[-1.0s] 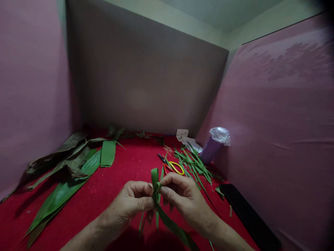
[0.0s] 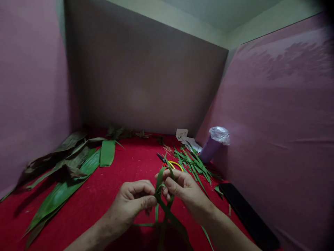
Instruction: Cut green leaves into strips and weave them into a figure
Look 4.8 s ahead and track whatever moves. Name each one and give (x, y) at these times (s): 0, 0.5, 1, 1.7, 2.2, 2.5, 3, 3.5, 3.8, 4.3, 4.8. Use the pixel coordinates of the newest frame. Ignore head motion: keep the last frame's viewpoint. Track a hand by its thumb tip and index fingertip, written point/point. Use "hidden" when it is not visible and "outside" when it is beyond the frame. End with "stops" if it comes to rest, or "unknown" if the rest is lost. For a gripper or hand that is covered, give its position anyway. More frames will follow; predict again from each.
partly woven green leaf strip: (158, 193) (162, 201) (159, 204) (163, 213) (163, 209) (158, 195) (158, 193) (158, 200) (160, 205) (158, 193) (160, 196)
left hand: (160, 200)/(158, 204) (147, 208)/(162, 201) (141, 219)/(156, 206) (150, 218)/(167, 213) (156, 209)/(165, 212) (150, 203)/(159, 197) (144, 214)/(156, 196) (144, 203)/(156, 198) (151, 205)/(162, 205) (153, 199)/(158, 202) (156, 201)/(162, 204)
right hand: (166, 177)/(161, 181) (164, 223)/(165, 197) (168, 230)/(169, 227) (173, 193)/(175, 195) (191, 196)/(175, 173) (180, 201)/(180, 204) (176, 236)/(169, 240) (186, 202)/(172, 206) (173, 192)/(168, 200) (169, 186)/(164, 188) (170, 192)/(164, 195)

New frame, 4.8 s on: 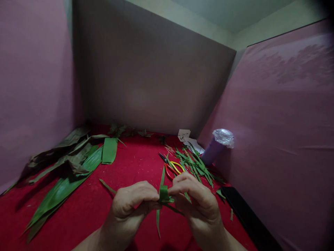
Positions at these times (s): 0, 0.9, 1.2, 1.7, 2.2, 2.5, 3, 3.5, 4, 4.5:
partly woven green leaf strip: (164, 197) (167, 203) (165, 203) (162, 196) (165, 199) (164, 202) (166, 206) (166, 197) (164, 193) (164, 196)
left hand: (160, 202)/(167, 206) (164, 209)/(167, 214) (161, 206)/(165, 212) (159, 202)/(160, 204) (161, 209)/(164, 212) (162, 207)/(167, 214) (166, 214)/(169, 217) (165, 208)/(163, 207) (163, 204)/(160, 203) (164, 206)/(160, 206)
right hand: (175, 194)/(169, 197) (170, 212)/(171, 201) (180, 187)/(179, 192) (198, 187)/(198, 189) (179, 193)/(183, 202) (170, 197)/(175, 207) (170, 203)/(169, 203) (172, 198)/(169, 201) (171, 197)/(168, 197) (170, 197)/(169, 173)

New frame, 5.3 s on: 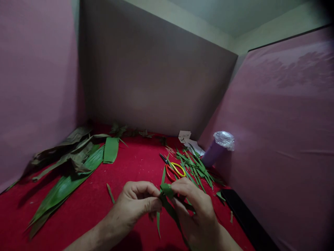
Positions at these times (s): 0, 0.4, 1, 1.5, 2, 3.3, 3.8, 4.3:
partly woven green leaf strip: (165, 192) (167, 202) (175, 225) (176, 225) (172, 212) (173, 213) stops
left hand: (165, 202)/(161, 202) (162, 204)/(166, 208) (167, 222)/(177, 223) (166, 220)/(177, 225) (165, 211)/(171, 217) (166, 214)/(173, 222) (165, 214)/(172, 221) (165, 213)/(170, 222)
right hand: (175, 201)/(166, 192) (182, 195)/(175, 194) (185, 213)/(183, 218) (184, 212)/(177, 216) (187, 219)/(179, 206) (188, 212)/(178, 198) (187, 208)/(181, 204) (182, 200)/(178, 201)

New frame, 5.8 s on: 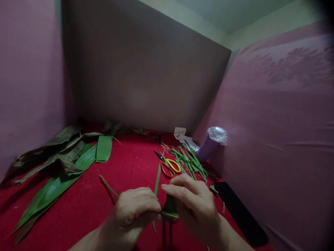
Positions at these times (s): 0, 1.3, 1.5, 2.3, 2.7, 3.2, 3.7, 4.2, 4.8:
partly woven green leaf strip: (168, 210) (164, 201) (162, 198) (159, 191) (158, 189) (156, 186) (157, 191) (159, 200) (163, 216)
left hand: (159, 209)/(161, 221) (156, 201)/(159, 211) (156, 198)/(159, 206) (154, 193)/(156, 200) (155, 195)/(157, 200) (155, 193)/(154, 196) (154, 195)/(158, 199) (154, 202)/(163, 203) (146, 213)/(160, 208)
right hand: (177, 194)/(162, 191) (175, 191)/(164, 188) (175, 195)/(168, 187) (165, 185)/(165, 182) (159, 191)/(158, 187) (159, 192)/(157, 189) (162, 194)/(162, 193) (173, 200)/(166, 203) (178, 209)/(168, 212)

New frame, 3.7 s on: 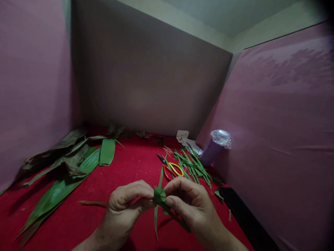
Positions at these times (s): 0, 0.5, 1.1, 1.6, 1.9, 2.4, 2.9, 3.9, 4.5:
partly woven green leaf strip: (159, 197) (161, 206) (165, 222) (167, 229) (168, 229) (166, 216) (166, 204) (166, 204) (164, 206)
left hand: (156, 201)/(160, 204) (156, 208)/(165, 209) (148, 218)/(162, 214) (147, 246)/(162, 229) (151, 249)/(163, 228) (151, 215)/(162, 213) (157, 202)/(162, 205) (151, 212)/(163, 207) (155, 220)/(163, 207)
right hand: (164, 200)/(164, 198) (175, 206)/(168, 209) (180, 216)/(170, 218) (180, 220)/(171, 220) (179, 226)/(169, 217) (178, 209)/(171, 212) (174, 201)/(170, 207) (212, 183)/(204, 202) (182, 226)/(191, 234)

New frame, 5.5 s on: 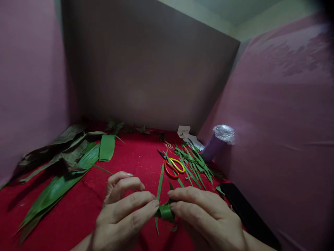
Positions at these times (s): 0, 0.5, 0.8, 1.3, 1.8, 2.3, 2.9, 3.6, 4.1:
partly woven green leaf strip: (164, 211) (164, 210) (164, 213) (167, 211) (169, 215) (170, 213) (165, 195) (162, 191) (162, 190)
left hand: (149, 200)/(160, 207) (152, 202)/(162, 206) (157, 208)/(164, 213) (162, 214)/(168, 217) (163, 212)/(167, 216) (161, 212)/(166, 216) (157, 194)/(161, 201) (155, 194)/(157, 198) (153, 195)/(157, 201)
right hand: (179, 214)/(165, 214) (178, 218)/(166, 208) (174, 215)/(168, 207) (177, 214)/(170, 202) (179, 208)/(171, 214) (181, 208)/(169, 209) (175, 199)/(173, 200) (170, 194)/(168, 194) (168, 194)/(166, 189)

